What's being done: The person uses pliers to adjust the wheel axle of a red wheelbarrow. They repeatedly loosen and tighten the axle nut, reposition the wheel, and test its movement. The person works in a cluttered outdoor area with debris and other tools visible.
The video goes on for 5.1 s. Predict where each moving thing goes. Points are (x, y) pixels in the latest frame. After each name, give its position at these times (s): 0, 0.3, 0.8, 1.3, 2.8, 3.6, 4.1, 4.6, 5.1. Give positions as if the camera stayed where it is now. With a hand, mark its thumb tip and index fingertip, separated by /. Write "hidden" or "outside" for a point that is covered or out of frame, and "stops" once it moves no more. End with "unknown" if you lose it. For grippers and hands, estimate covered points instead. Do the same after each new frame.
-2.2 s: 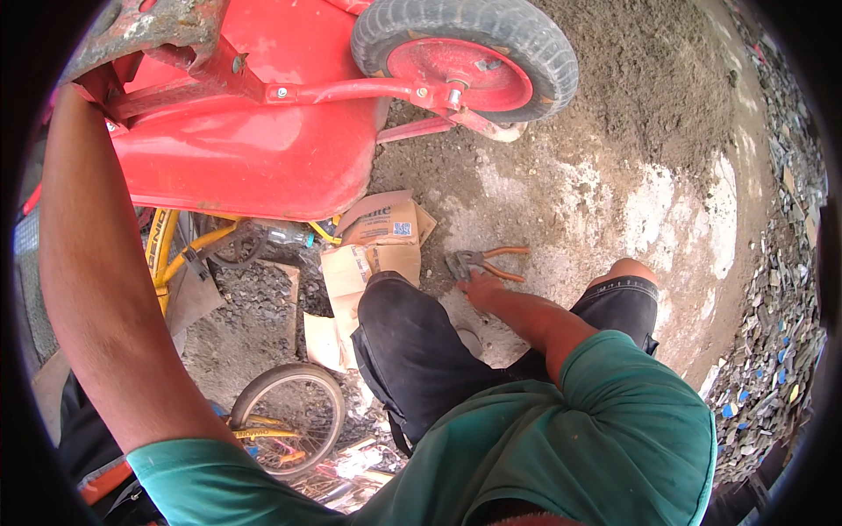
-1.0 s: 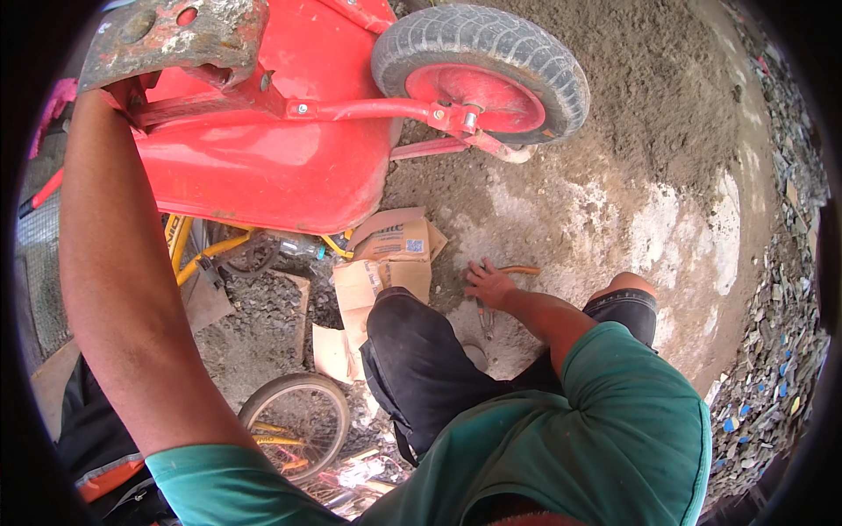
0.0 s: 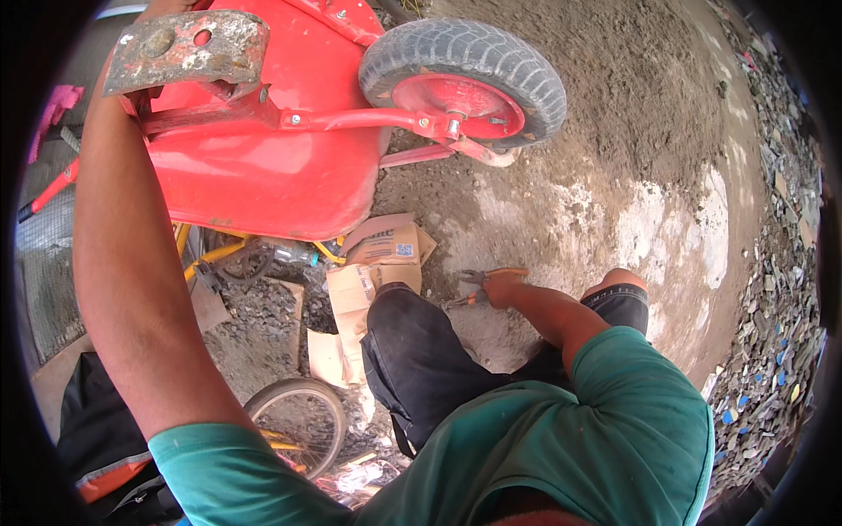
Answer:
red wheelbarrow: (270, 118) (281, 104) (267, 66) (237, 24) (252, 56) (301, 80) (273, 100) (275, 95) (301, 46)
orange-handled pliers: (487, 276) (487, 276) (487, 276) (487, 276) (487, 276) (487, 276) (522, 268) (568, 256) (626, 241)
left hand: outside outside (229, 5)/outside (237, 24)/outside (201, 40)/(201, 12) (186, 53)/(166, 43) (147, 55)/(135, 39) (158, 48)/(136, 41) (191, 60)/(179, 31)
right hand: (493, 299)/(489, 292) (490, 293)/(486, 281) (465, 278)/(470, 273) (572, 267)/(571, 275) (459, 125)/(461, 139) (556, 278)/(549, 269) (498, 288)/(495, 280) (503, 302)/(497, 296) (648, 253)/(638, 254)

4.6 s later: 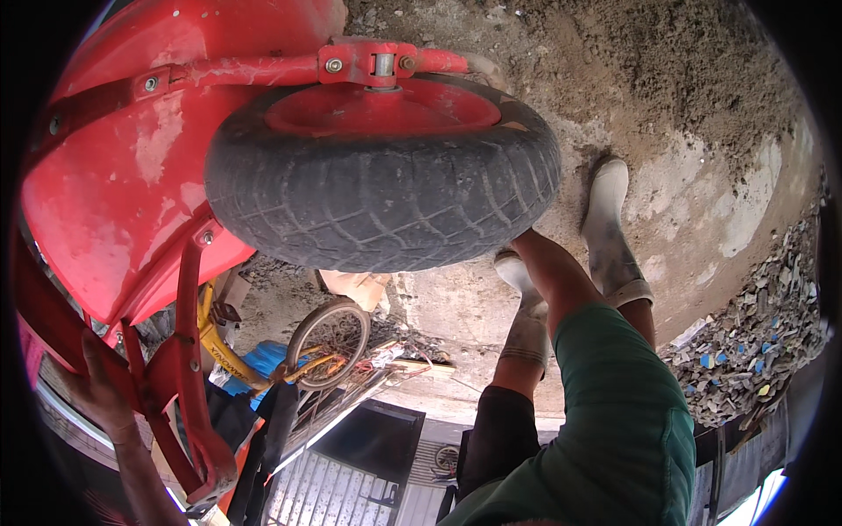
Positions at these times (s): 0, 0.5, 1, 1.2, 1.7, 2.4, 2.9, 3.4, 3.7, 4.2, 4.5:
red wheelbarrow: (171, 178) (145, 175) (86, 209) (97, 198) (103, 187) (118, 187) (143, 188) (147, 189) (149, 188) (157, 180) (130, 182)
orange-handled pliers: (556, 253) (606, 287) (625, 517) (689, 461) (556, 88) (470, 62) (468, 62) outside (428, 2) (565, 47) outside
left hand: (80, 336)/(57, 329) (103, 318)/(68, 305) (107, 316)/(69, 293) (108, 298)/(75, 278) (117, 312)/(85, 298) (120, 329)/(87, 315) (148, 338)/(116, 325) (155, 343)/(120, 331) (155, 343)/(122, 330) (158, 344)/(136, 330) (172, 345)/(127, 331)
right hand: (495, 226)/(491, 216) (630, 293)/(623, 278) (638, 505)/(623, 484) (683, 458)/(675, 418) (590, 136)/(550, 116) (522, 106)/(493, 113) (516, 111)/(477, 117) (480, 83)/(488, 92) (500, 114)/(462, 89) (574, 105)/(542, 86) (475, 74)/(487, 77)

